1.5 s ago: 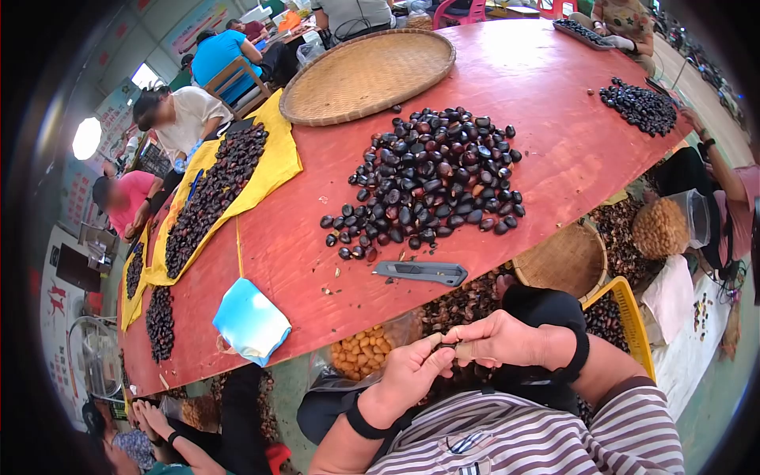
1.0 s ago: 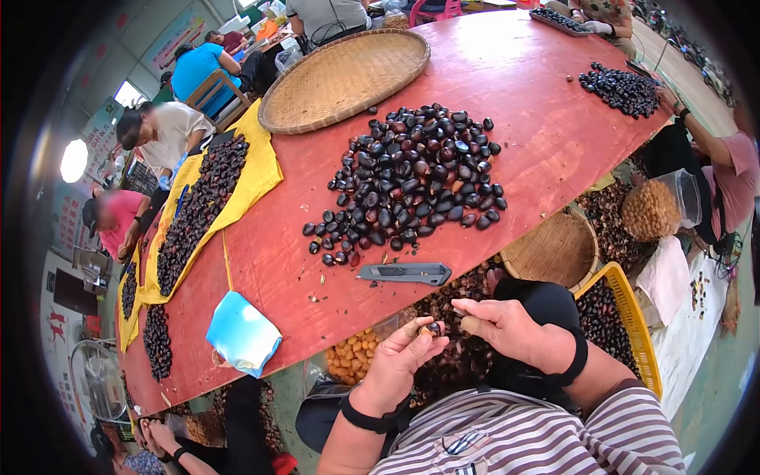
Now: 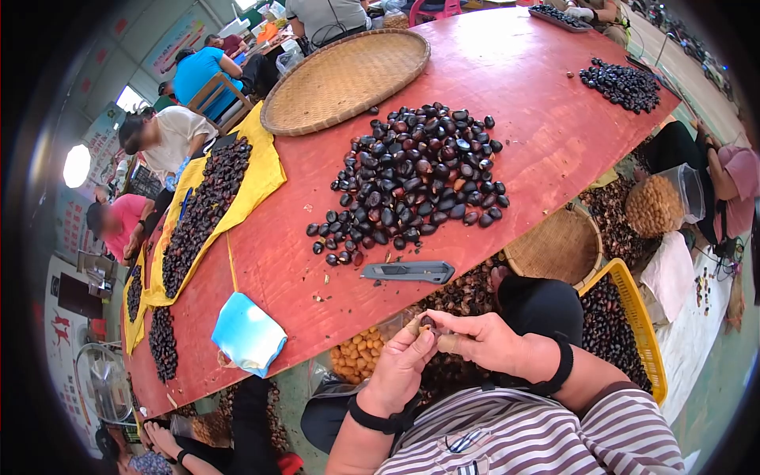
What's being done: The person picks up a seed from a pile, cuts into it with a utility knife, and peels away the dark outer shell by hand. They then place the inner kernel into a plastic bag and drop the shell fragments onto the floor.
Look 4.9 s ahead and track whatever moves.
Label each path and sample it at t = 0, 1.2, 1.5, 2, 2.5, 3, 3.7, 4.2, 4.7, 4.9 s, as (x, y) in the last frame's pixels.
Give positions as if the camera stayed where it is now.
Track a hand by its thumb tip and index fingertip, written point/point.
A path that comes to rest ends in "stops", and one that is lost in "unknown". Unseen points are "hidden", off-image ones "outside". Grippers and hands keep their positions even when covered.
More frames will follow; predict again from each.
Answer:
dark seed with orange kernel: (427, 325) (436, 331) (435, 334) (419, 339) (392, 349) (398, 368) (451, 359) (456, 376) (455, 381) (453, 374)
small wooden-handled peeling tool: hidden hidden (449, 335) (437, 343) (426, 351) (414, 358) hidden hidden hidden (450, 350)
left hand: (426, 334)/(435, 317) (432, 341)/(444, 325) (433, 339)/(443, 324) (414, 344)/(428, 331) (388, 356)/(405, 339) (397, 376)/(408, 361) (445, 359)/(454, 355) (459, 382)/(466, 381) (461, 392)/(460, 395) (481, 405)/(479, 407)
right hand: (444, 342)/(429, 318) (458, 333)/(442, 312) (451, 345)/(434, 318) (431, 348)/(415, 325) (404, 355)/(392, 338) (417, 369)/(402, 356) (458, 368)/(445, 355) (468, 381)/(454, 377) (468, 383)/(452, 377) (452, 364)/(436, 356)

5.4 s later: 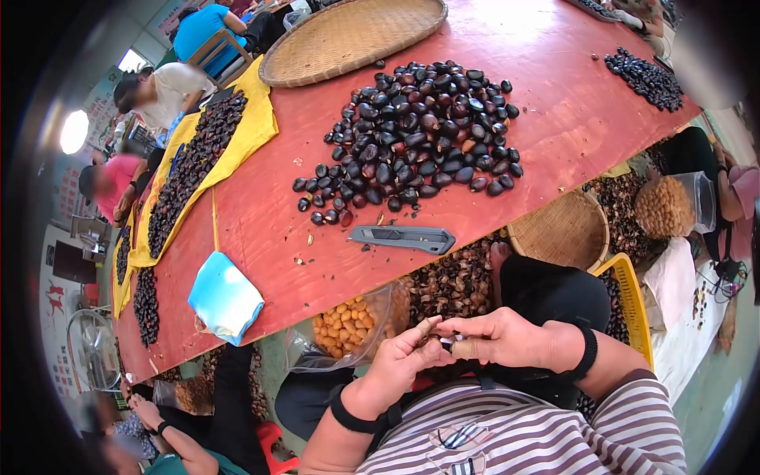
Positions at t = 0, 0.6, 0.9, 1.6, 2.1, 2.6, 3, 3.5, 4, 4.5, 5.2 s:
dark seed with orange kernel: (442, 340) (434, 338) (431, 343) (433, 333) (423, 331) (429, 336) (431, 331) (446, 333) (449, 333) (449, 328) (450, 338)
left hand: (438, 342)/(443, 322) (427, 340)/(433, 315) (425, 342)/(432, 314) (419, 337)/(430, 323) (427, 336)/(428, 315) (436, 337)/(436, 317) (432, 339)/(430, 311) (448, 346)/(453, 335) (455, 343)/(460, 336) (456, 337)/(461, 320) (449, 343)/(449, 317)
right hand: (456, 351)/(438, 325) (449, 352)/(432, 326) (453, 350)/(432, 329) (459, 344)/(440, 321) (447, 347)/(432, 320) (446, 338)/(431, 322) (457, 324)/(442, 310) (459, 346)/(440, 328) (459, 343)/(445, 330) (462, 335)/(447, 322) (484, 300)/(474, 289)

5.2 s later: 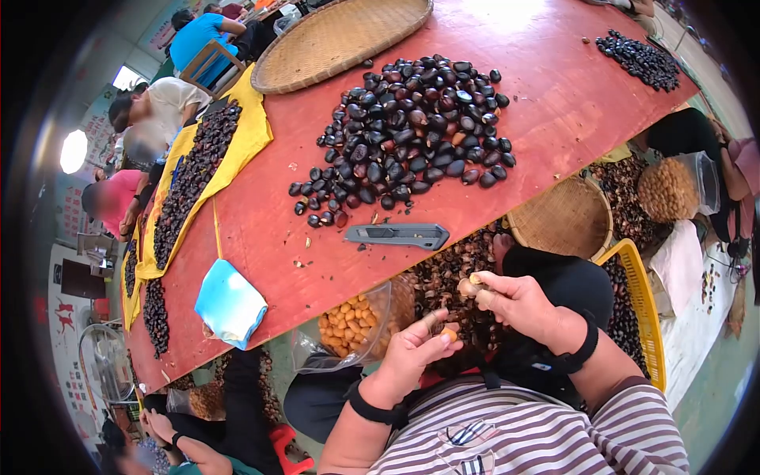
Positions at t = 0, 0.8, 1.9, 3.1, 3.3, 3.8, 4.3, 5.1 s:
gray utility knife: (397, 235) (397, 235) (402, 238) (423, 233) (429, 230) (441, 230) (420, 262) (380, 273)
dark seed with orange kernel: hidden hidden hidden hidden hidden (356, 255) (350, 274) (338, 276)
handful of dark seeds: (318, 199) (318, 199) (322, 190) (349, 229) (347, 230) (339, 231) stops
left hand: (447, 339)/(447, 313) (391, 368)/(403, 349) (337, 190)/(329, 182) (346, 214)/(336, 206) (327, 229)/(315, 217) (362, 263)/(349, 252) (355, 279)/(349, 266) (345, 281)/(340, 271)
right hand: (480, 294)/(470, 283) (477, 274)/(467, 246) (438, 241)/(431, 225) (446, 237)/(438, 214) (453, 236)/(443, 212) (457, 241)/(463, 224) (439, 272)/(426, 250) (406, 272)/(374, 255)

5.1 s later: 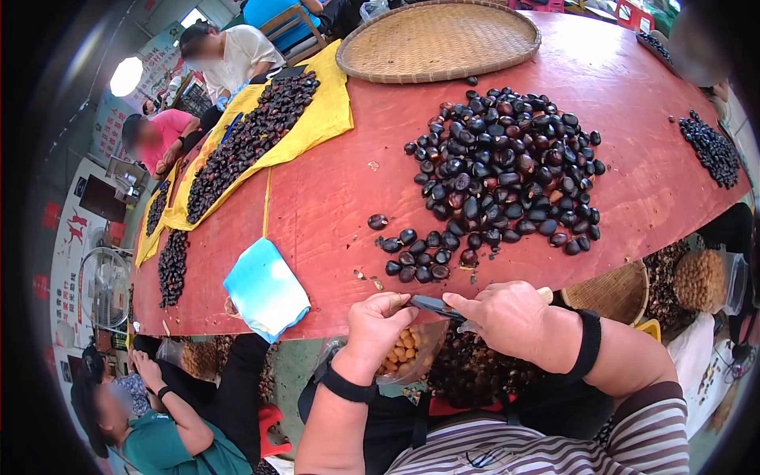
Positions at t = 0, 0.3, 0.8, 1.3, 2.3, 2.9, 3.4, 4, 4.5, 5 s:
gray utility knife: (449, 310) (450, 308) (485, 292) (502, 284) stops
dark seed with orange kernel: (406, 303) (409, 303) (411, 301) (448, 327) (496, 376) (492, 373) (493, 360) stops
small wooden-handled peeling tool: (544, 294) (543, 292) (572, 277) (514, 337) hidden hidden (526, 387) hidden hidden hidden
left hand: (413, 310)/(409, 298) (413, 310)/(408, 298) (411, 309)/(406, 293) (446, 340)/(445, 315) (490, 385)/(496, 362) (486, 379)/(493, 356) (487, 375)/(494, 350) (488, 371)/(490, 349) stops
right hand: (484, 321)/(455, 295) (488, 322)/(458, 296) (510, 300)/(492, 277) (512, 361)/(503, 321) (509, 398)/(501, 363) (503, 388)/(497, 360) (511, 365)/(497, 349) (501, 378)/(495, 350) stops

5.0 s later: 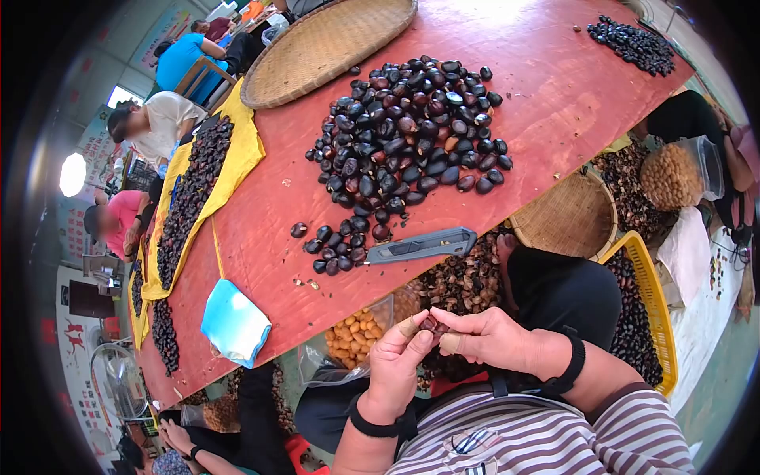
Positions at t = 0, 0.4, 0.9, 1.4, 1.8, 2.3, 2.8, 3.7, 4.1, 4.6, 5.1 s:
dark seed with orange kernel: (432, 325) (428, 323) (431, 320) (437, 319) (427, 321) (427, 317) (434, 312) (437, 310) (434, 326) (424, 324) (431, 327)
small wooden-handled peeling tool: hidden hidden hidden hidden hidden (453, 329) (464, 332) (483, 336) (466, 329) (445, 320) hidden
left hand: (427, 335)/(427, 313) (425, 332)/(425, 311) (429, 328)/(427, 309) (433, 333)/(431, 313) (419, 331)/(421, 309) (423, 331)/(425, 306) (434, 322)/(436, 301) (434, 325)/(437, 300) (427, 331)/(433, 309) (409, 327)/(426, 314) (421, 328)/(433, 317)
right hand: (443, 344)/(431, 314) (438, 336)/(427, 313) (439, 329)/(433, 313) (445, 322)/(436, 310) (453, 329)/(445, 310) (444, 341)/(427, 311) (444, 324)/(436, 307) (452, 315)/(435, 305) (454, 299)/(446, 283) (450, 335)/(437, 303) (445, 339)/(430, 317)

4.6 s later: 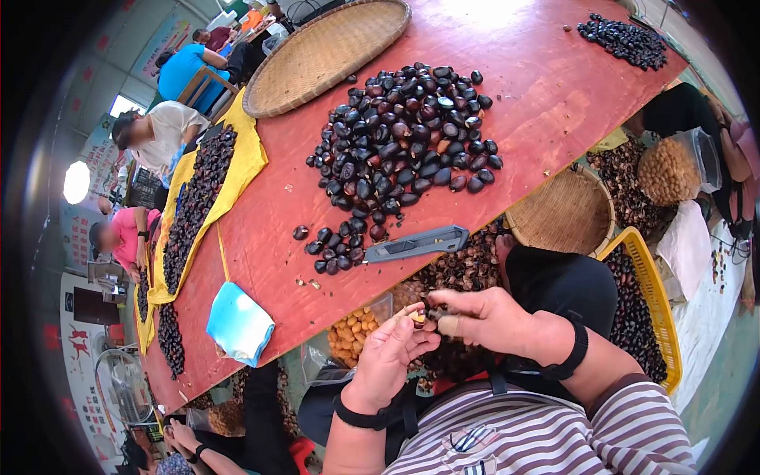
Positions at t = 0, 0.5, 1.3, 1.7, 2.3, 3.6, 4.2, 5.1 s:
gray utility knife: (417, 245) (417, 245) (417, 245) (417, 245) (417, 245) (417, 245) (407, 248) (372, 283)
dark seed with orange kernel: (418, 318) (425, 321) (424, 320) (419, 323) (385, 344) hidden hidden hidden
dark glossy seed: hidden hidden (320, 266) (320, 266) (320, 266) (320, 266) (319, 269) (336, 288)
small wooden-handled peeling tool: (438, 313) hidden hidden hidden hidden hidden (486, 214) (435, 246)
left hand: (403, 320)/(421, 309) (415, 321)/(427, 311) (415, 324)/(433, 316) (416, 328)/(430, 316) (383, 349)/(396, 334) (265, 367)/(263, 353) (320, 275)/(317, 264) (338, 295)/(331, 280)
right hand: (442, 327)/(430, 297) (438, 332)/(424, 311) (435, 321)/(424, 310) (434, 324)/(421, 314) (432, 331)/(420, 317) (418, 317)/(421, 311) (420, 248)/(409, 228) (392, 289)/(361, 268)

